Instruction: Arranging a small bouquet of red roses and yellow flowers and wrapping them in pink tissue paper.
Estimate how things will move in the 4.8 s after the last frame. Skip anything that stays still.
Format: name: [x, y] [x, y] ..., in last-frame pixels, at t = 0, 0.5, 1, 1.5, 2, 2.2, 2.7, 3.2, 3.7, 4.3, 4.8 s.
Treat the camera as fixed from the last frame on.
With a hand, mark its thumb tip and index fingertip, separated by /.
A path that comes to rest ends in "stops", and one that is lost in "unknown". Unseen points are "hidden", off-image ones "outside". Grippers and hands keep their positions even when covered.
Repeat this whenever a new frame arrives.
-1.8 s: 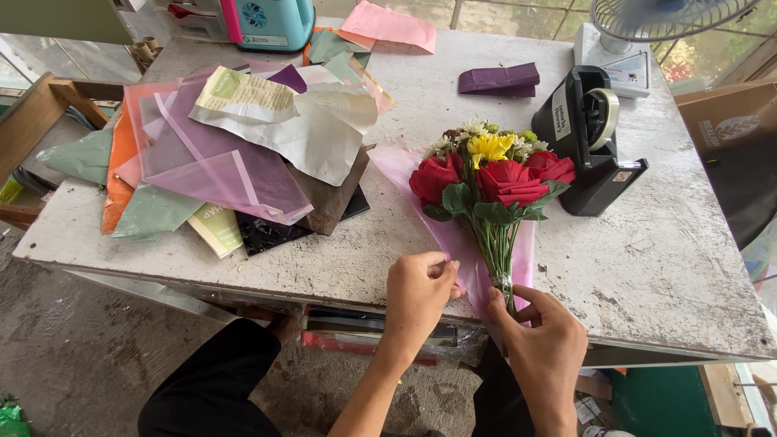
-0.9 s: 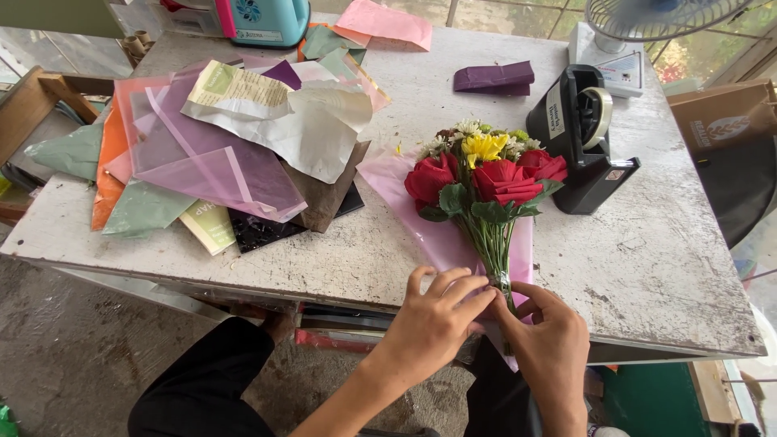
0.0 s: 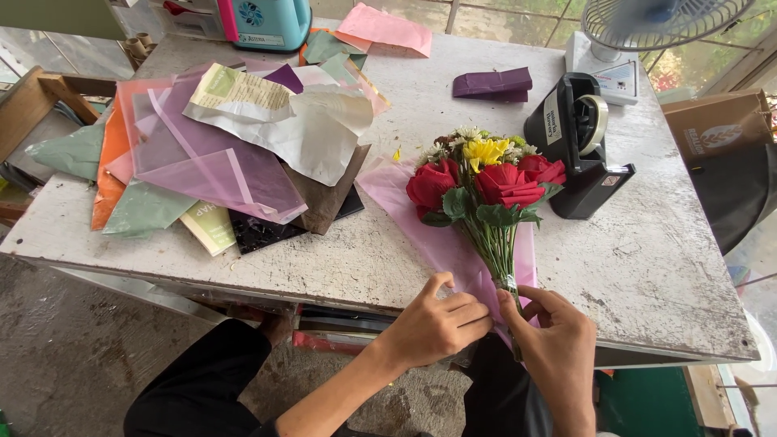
left hand: [484, 312]/[487, 322] [487, 315]/[494, 316] [486, 310]/[491, 310] [486, 316]/[494, 316] [481, 316]/[490, 316] [492, 340]/[493, 318] [439, 267]/[409, 228] [491, 299]/[437, 252] [496, 292]/[439, 253] [485, 297]/[438, 256] [486, 296]/[443, 253]
right hand: [501, 297]/[511, 294] [508, 306]/[517, 299] [515, 304]/[525, 298] [511, 311]/[519, 301] stops

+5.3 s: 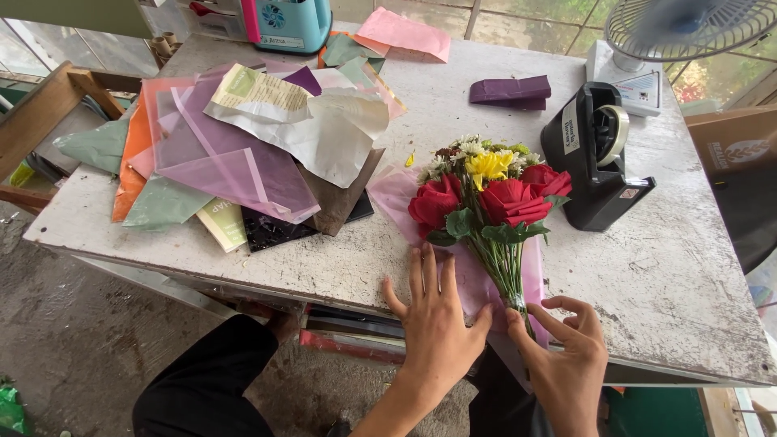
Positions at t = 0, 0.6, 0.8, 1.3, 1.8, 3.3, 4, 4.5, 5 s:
left hand: [494, 305]/[449, 256] [473, 302]/[447, 319] [475, 306]/[441, 345] [453, 275]/[432, 280] [459, 282]/[449, 308] [494, 321]/[486, 340] [485, 312]/[454, 353] [476, 314]/[458, 321] [456, 280]/[439, 292]
right hand: [512, 319]/[526, 304] [507, 318]/[524, 306] [502, 322]/[518, 313] [499, 324]/[517, 313] [496, 333]/[515, 323] [506, 323]/[507, 322] stops

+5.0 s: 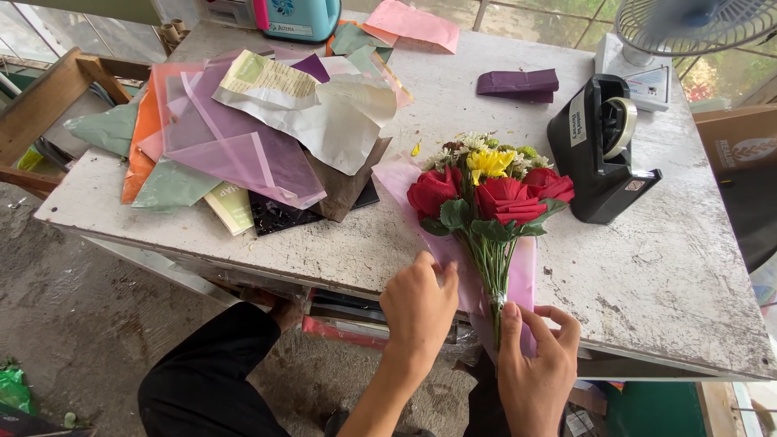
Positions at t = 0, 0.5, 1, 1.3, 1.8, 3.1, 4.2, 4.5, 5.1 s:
bouquet of red roses and yellow flowers: [490, 217] [492, 215] [493, 215] [492, 217] [489, 217] [516, 211] [523, 189] [529, 186] [518, 189]
folded pink tissue wrapping sheet: [464, 249] [469, 247] [468, 248] [466, 250] [463, 249] [463, 234] [464, 216] stops
left hand: [458, 267]/[441, 279] [483, 291]/[475, 308] [495, 304]/[479, 329] [498, 309]/[488, 323] [474, 295]/[457, 266] [501, 286]/[488, 278] [513, 289]/[503, 247] [509, 285]/[497, 250] [500, 293]/[492, 248]
right hand: [508, 310]/[508, 311] [506, 309]/[508, 306] [504, 310]/[508, 306] [506, 310]/[507, 307] [490, 307]/[512, 305] [530, 296]/[521, 304] [530, 273]/[522, 281] [531, 271]/[521, 282] [523, 270]/[510, 285]

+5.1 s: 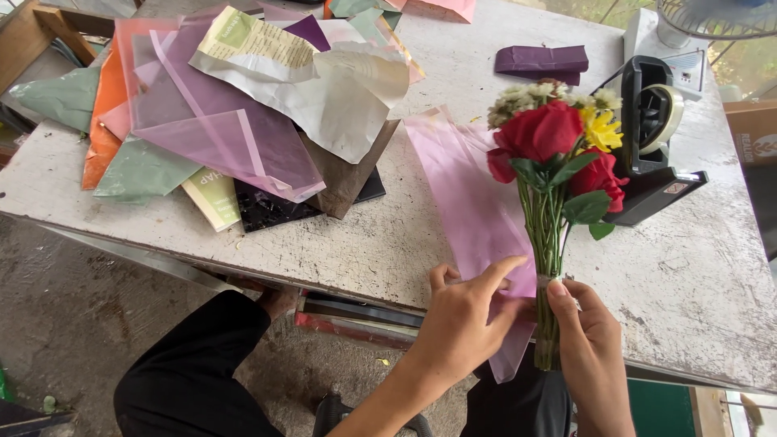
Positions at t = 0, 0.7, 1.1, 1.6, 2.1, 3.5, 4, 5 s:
bouquet of red roses and yellow flowers: [552, 191] [569, 185] [539, 204] [532, 206] [533, 210] [518, 207] stops
folded pink tissue wrapping sheet: [486, 221] [490, 224] [490, 231] [491, 231] [496, 236] [486, 235] stops
left hand: [529, 310]/[523, 259] [509, 310]/[510, 277] [509, 309]/[513, 274] [513, 311]/[503, 266] [505, 303]/[496, 266] [492, 302]/[482, 251] [491, 303]/[481, 252] [454, 229]/[437, 248]
right hand: [554, 284]/[536, 298] [561, 280]/[542, 292] [544, 298]/[557, 303] [525, 302]/[537, 312] [521, 302]/[535, 311] [503, 302]/[521, 301] [504, 305]/[519, 303] [505, 301]/[518, 313]

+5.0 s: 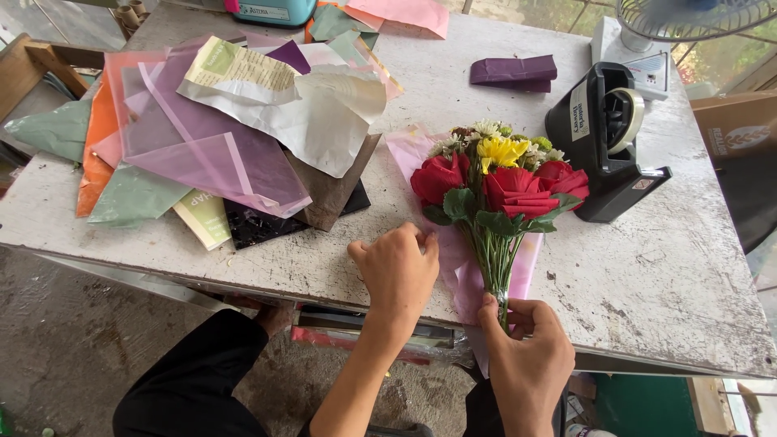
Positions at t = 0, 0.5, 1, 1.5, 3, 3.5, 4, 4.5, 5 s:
bouquet of red roses and yellow flowers: [499, 210] [498, 209] [501, 211] [501, 209] [504, 217] [503, 215] [508, 218] [511, 230] [511, 228]
folded pink tissue wrapping sheet: [469, 239] [467, 240] [468, 242] [471, 240] [477, 248] [473, 246] [476, 250] stops
left hand: [437, 234]/[421, 254] [480, 269]/[428, 250] [469, 279]/[440, 235] [489, 323]/[480, 263] [502, 320]/[476, 257] [500, 296]/[493, 296] [494, 297]/[487, 307] [496, 298]/[487, 309] [446, 262]/[432, 257]
right hand: [487, 300]/[502, 312] [487, 301]/[503, 312] [490, 304]/[503, 312] [499, 301]/[514, 314] [514, 311]/[528, 313] [512, 309]/[523, 310] [526, 315]/[540, 317] [525, 325]/[540, 327] [523, 321]/[537, 324]

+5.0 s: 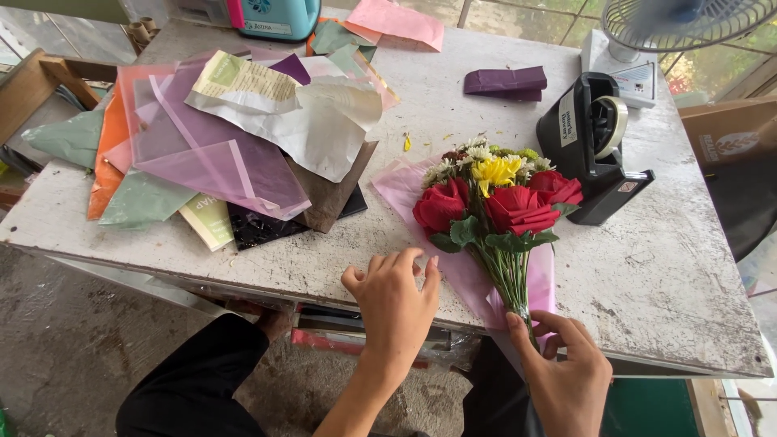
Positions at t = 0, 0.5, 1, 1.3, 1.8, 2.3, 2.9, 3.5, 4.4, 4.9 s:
left hand: [438, 262]/[425, 257] [453, 253]/[439, 275] [486, 287]/[476, 313] [496, 295]/[491, 312] [503, 300]/[499, 313] [504, 309]/[500, 315] [508, 324]/[508, 320] [509, 325]/[512, 325] [492, 315]/[509, 330] [487, 299]/[508, 324]
right hand: [512, 318]/[526, 322] [512, 318]/[524, 319] [510, 317]/[524, 317] [508, 318]/[524, 316] [512, 319]/[523, 322] [510, 320]/[522, 318] [509, 315]/[517, 316] [509, 316]/[517, 316] [496, 337]/[520, 314] [504, 335]/[520, 315]

